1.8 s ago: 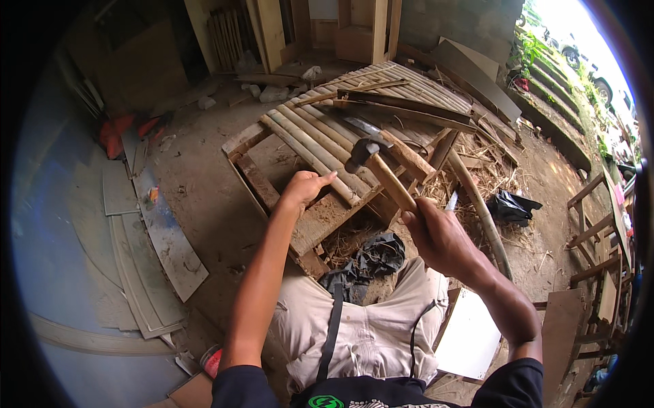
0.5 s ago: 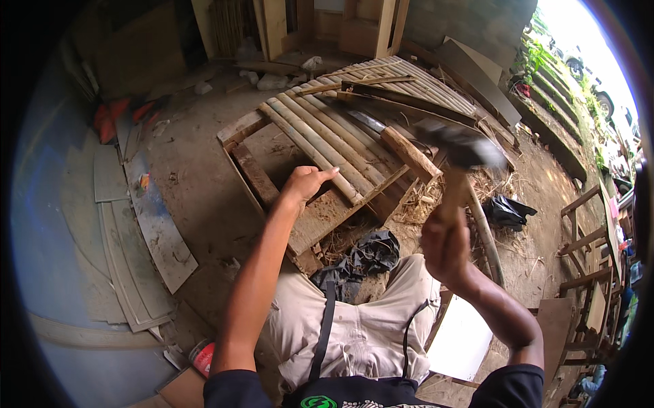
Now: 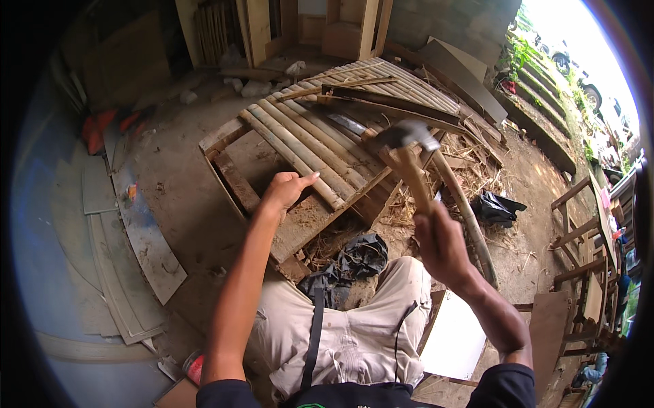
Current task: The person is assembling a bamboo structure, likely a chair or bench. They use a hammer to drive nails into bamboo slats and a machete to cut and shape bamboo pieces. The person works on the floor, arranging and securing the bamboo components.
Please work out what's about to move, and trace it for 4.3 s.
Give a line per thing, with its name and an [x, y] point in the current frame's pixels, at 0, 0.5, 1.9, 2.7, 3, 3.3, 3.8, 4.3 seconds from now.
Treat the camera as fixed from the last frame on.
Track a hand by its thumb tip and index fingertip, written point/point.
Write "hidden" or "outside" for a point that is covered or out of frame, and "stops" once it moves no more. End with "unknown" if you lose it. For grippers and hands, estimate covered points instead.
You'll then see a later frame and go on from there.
claw hammer with wooden handle: [412, 171] [370, 205] [407, 298] [456, 381] [487, 373] [439, 361] [305, 221] [257, 114]
small metal nail: hidden hidden hidden [340, 293] [338, 325] [320, 308] [240, 176] hidden
left hand: [316, 176]/[300, 187] [314, 176]/[303, 185] [356, 260]/[354, 258] [347, 295]/[342, 294] [346, 326]/[334, 325] [329, 309]/[319, 305] [236, 171]/[244, 184] [151, 206]/[157, 212]
right hand: [408, 218]/[412, 222] [383, 247]/[392, 247] [395, 305]/[397, 319] [434, 394]/outside [464, 390]/outside [400, 391]/outside [259, 254]/[261, 294] [240, 130]/[241, 154]

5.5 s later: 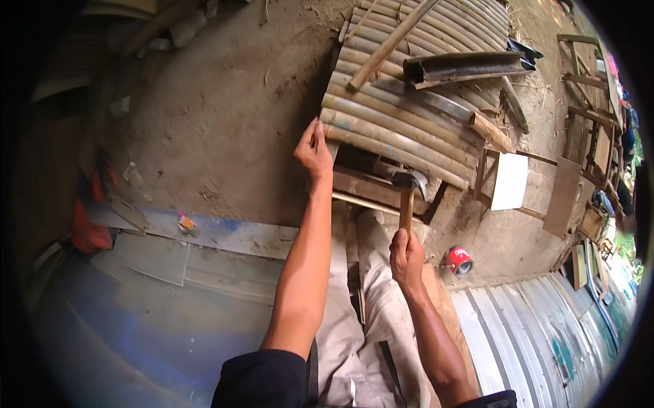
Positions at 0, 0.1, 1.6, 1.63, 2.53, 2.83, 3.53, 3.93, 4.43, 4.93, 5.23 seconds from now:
claw hammer with wooden handle: [407, 210] [404, 208] [360, 155] [359, 155] [371, 142] [380, 149] [370, 156] [360, 148] [363, 141] [368, 147] [361, 138]
small metal nail: [319, 121] [318, 123] [331, 131] [331, 132] [335, 127] [333, 127] [336, 124] stops
left hand: [319, 125]/[319, 120] [317, 127]/[316, 120] [330, 131]/[327, 128] [331, 132]/[327, 129] [335, 131]/[331, 128] stops
right hand: [401, 230]/[394, 241] [398, 230]/[391, 240] [363, 177]/[372, 180] [362, 178]/[372, 180] [371, 171]/[378, 176] [379, 176]/[385, 183] [366, 177]/[375, 178] [362, 174]/[367, 175] [364, 169]/[373, 172] stops

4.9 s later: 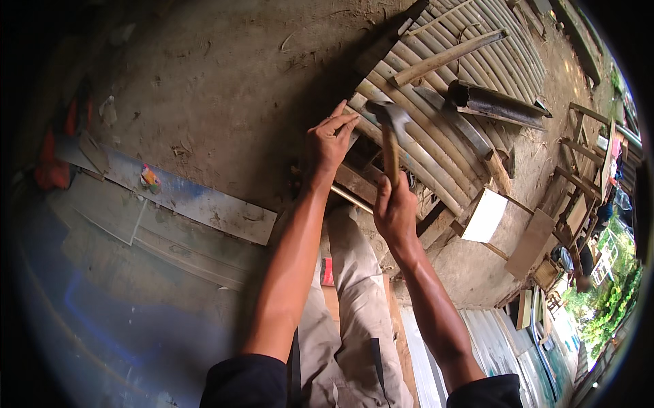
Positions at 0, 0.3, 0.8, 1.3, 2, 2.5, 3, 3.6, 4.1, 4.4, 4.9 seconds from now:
claw hammer with wooden handle: [391, 152] [387, 141] [400, 134] [386, 145] [399, 155] [379, 148] [374, 144] [399, 137] [405, 154] [378, 140] [384, 134]
left hand: [355, 121]/[353, 115] [355, 119]/[354, 113] [353, 117]/[351, 110] [351, 120]/[352, 114] [345, 104]/[344, 100] stops

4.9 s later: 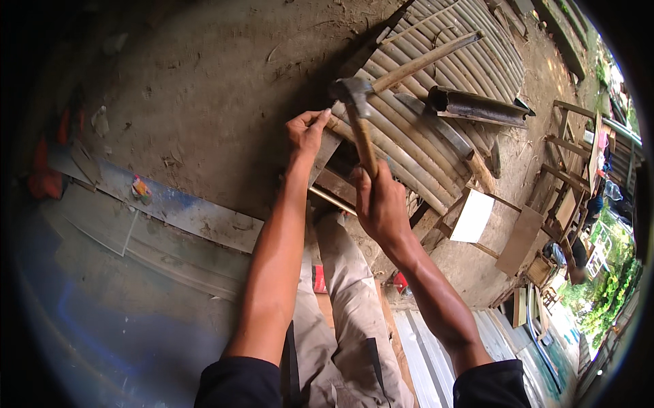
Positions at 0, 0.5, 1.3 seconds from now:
claw hammer with wooden handle: [364, 138] [373, 150] [383, 196]
right hand: [357, 175]/[370, 178] [369, 181]/[377, 182] [377, 218]/[381, 228]

